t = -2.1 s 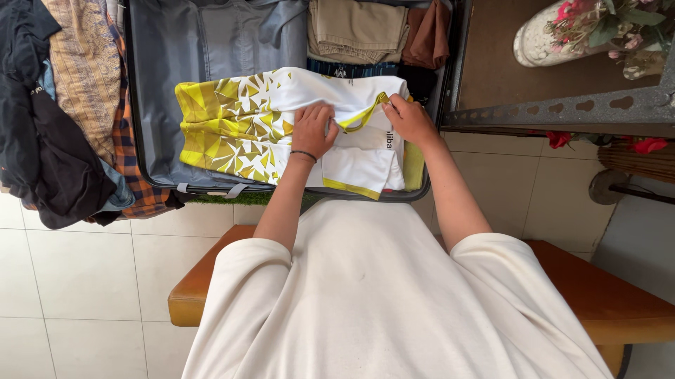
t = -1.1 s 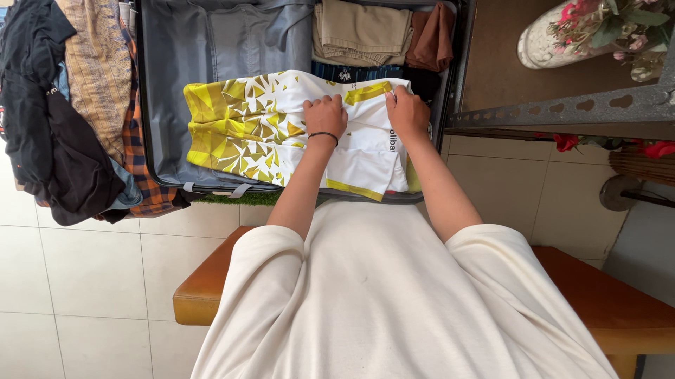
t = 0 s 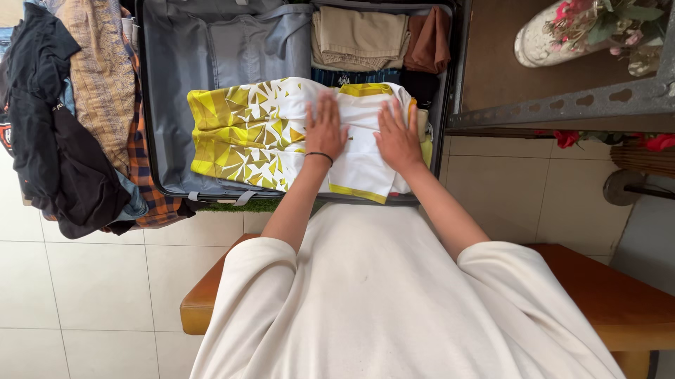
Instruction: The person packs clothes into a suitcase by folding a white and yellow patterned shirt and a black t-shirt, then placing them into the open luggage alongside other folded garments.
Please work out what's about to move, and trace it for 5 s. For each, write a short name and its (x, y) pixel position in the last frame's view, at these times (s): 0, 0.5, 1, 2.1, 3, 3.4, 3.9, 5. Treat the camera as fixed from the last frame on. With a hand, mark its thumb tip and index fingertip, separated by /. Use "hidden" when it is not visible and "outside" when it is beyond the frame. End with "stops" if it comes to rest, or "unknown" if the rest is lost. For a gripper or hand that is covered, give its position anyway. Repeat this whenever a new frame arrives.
white and yellow patterned shirt: (302, 137) (319, 136) (362, 128) (336, 105) (328, 97) (328, 90) (336, 91) (379, 95)
left hand: (345, 125)/(328, 97) (342, 139)/(339, 119) (291, 152)/(293, 142) (245, 82)/(226, 74) (238, 71)/(228, 74) (231, 64)/(225, 67) (221, 63)/(212, 63) (359, 71)/(364, 61)
right hand: (375, 135)/(382, 110) (382, 128)/(374, 114) outside (243, 190)/(243, 188) (242, 178)/(241, 176) (210, 128)/(222, 115) (222, 122)/(221, 113) (355, 130)/(364, 130)

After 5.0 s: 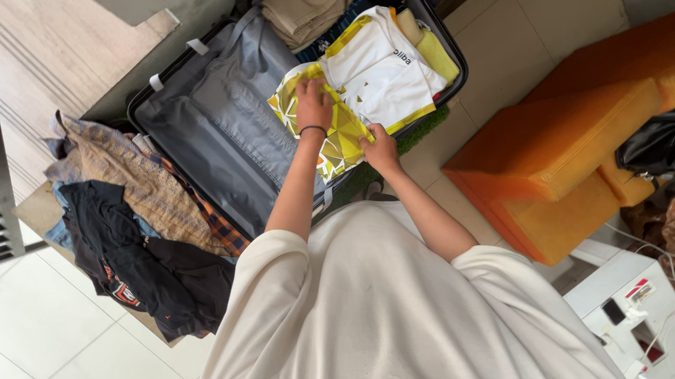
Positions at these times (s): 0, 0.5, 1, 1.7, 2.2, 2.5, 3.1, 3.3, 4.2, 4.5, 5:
white and yellow patterned shirt: (356, 95) (357, 93) (353, 104) (375, 115) (375, 117) (373, 117) (380, 94) (384, 83) (383, 96) (379, 100) (377, 98)
left hand: (324, 94)/(322, 83) (328, 107)/(322, 84) (315, 117)/(299, 99) (377, 186)/(357, 186) (378, 181)/(362, 186) (377, 183)/(362, 188) (367, 97)/(363, 95) (391, 34)/(379, 8) (382, 38)/(375, 34) (384, 38)/(378, 34) (374, 34)/(371, 28)
right hand: (362, 139)/(368, 130) (330, 163)/(329, 136) (343, 178)/(339, 162) (332, 146)/(312, 139) (345, 167)/(328, 163) (326, 153)/(316, 139) (448, 87)/(454, 56) (437, 87)/(457, 57) (450, 96)/(454, 89) (449, 97)/(451, 89) (444, 100)/(443, 74)

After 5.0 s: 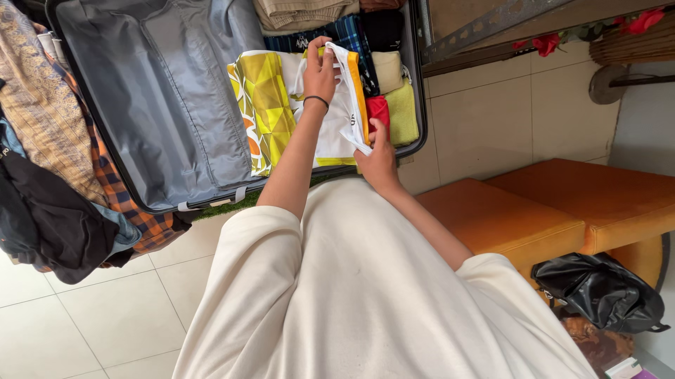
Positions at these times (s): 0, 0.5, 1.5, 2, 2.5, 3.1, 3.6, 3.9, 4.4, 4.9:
white and yellow patterned shirt: (301, 109) (301, 107) (241, 130) (249, 136) (252, 141) (256, 122) (249, 62) (276, 104) (284, 109) (297, 133)
left hand: (330, 49)/(331, 42) (367, 76)/(352, 61) (207, 99)/(211, 92) (251, 174)/(229, 166) (285, 181)/(274, 170) (197, 157)/(196, 148) (204, 116)/(209, 108) (241, 156)/(247, 137) (275, 107)/(269, 80) (264, 132)/(245, 106)
right hand: (359, 149)/(370, 125) (342, 152)/(356, 127) (226, 194)/(223, 160) (274, 138)/(278, 108) (266, 90)/(268, 79) (298, 81)/(309, 62) (333, 86)/(347, 64) (335, 141)/(343, 129) (278, 111)/(282, 84) (341, 132)/(356, 107)

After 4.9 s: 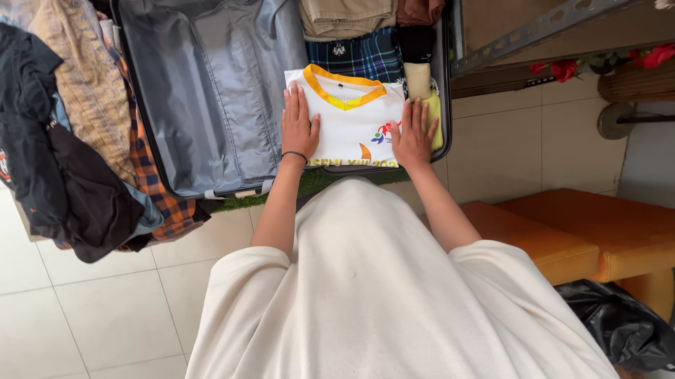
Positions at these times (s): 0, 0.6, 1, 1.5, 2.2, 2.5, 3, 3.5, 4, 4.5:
white and yellow patterned shirt: (348, 120) (345, 125) (341, 127) (361, 107) (348, 88) (344, 88) (368, 113) (373, 115) (367, 116) (360, 111)
left hand: (316, 116)/(301, 88) (320, 123)/(299, 98) (304, 126)/(286, 119) (348, 103)/(335, 83) (359, 97)/(367, 84) (349, 138)/(357, 130) (359, 181)/(364, 158) (361, 170)/(365, 156) (354, 161)/(357, 157) (344, 96)/(325, 64)
right hand: (392, 122)/(409, 98) (370, 129)/(382, 106) (387, 133)/(394, 109) (334, 144)/(346, 107) (362, 130)/(371, 113) (374, 125)/(379, 102) (358, 133)/(341, 117) (356, 138)/(341, 120) (358, 90)/(349, 60) (359, 85)/(355, 66)

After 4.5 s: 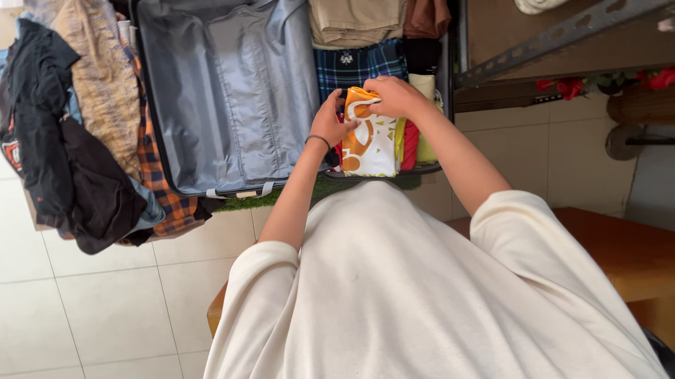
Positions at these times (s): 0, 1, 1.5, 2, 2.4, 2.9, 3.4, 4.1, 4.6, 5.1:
white and yellow patterned shirt: (371, 135) (366, 142) (369, 141) (372, 145) (369, 142) (365, 138) (369, 139) (382, 146) (429, 116) (424, 111)
left hand: (357, 121)/(340, 90) (344, 129)/(348, 119) (343, 123)/(343, 123) (355, 136)/(348, 115) (352, 136)/(351, 116) (357, 150)/(355, 123) (353, 152)/(344, 118) (375, 148)/(380, 122) (387, 139)/(381, 100) (386, 139)/(381, 100)
right hand: (371, 111)/(368, 92) (370, 162)/(356, 155) (377, 163)/(360, 154) (370, 165)/(365, 155) (357, 148)/(361, 120) (361, 150)/(370, 121) (371, 153)/(398, 118) (372, 156)/(382, 123) (434, 116)/(457, 87) (422, 121)/(449, 93)

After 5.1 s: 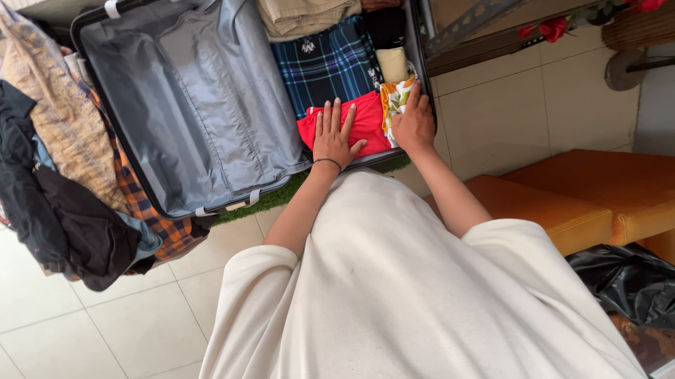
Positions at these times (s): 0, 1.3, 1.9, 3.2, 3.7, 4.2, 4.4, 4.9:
white and yellow patterned shirt: (399, 107) (402, 98) (408, 87) (400, 92) (370, 110) stops
black t-shirt with orange logo: (17, 179) (17, 179) (17, 179) (17, 179) (17, 179) outside outside (82, 211)
left hand: (367, 141)/(353, 104) (357, 142)/(339, 111) (393, 108)/(402, 75) (383, 122)/(383, 90) (131, 210)/(87, 207) (24, 244)/outside (4, 248)/outside (38, 256)/(52, 256)
right hand: (400, 115)/(421, 82) (389, 115)/(400, 87) (396, 121)/(403, 93) (382, 136)/(399, 113) (240, 185)/(229, 153) (250, 178)/(252, 161) (240, 169)/(241, 156) (95, 225)/(65, 188)

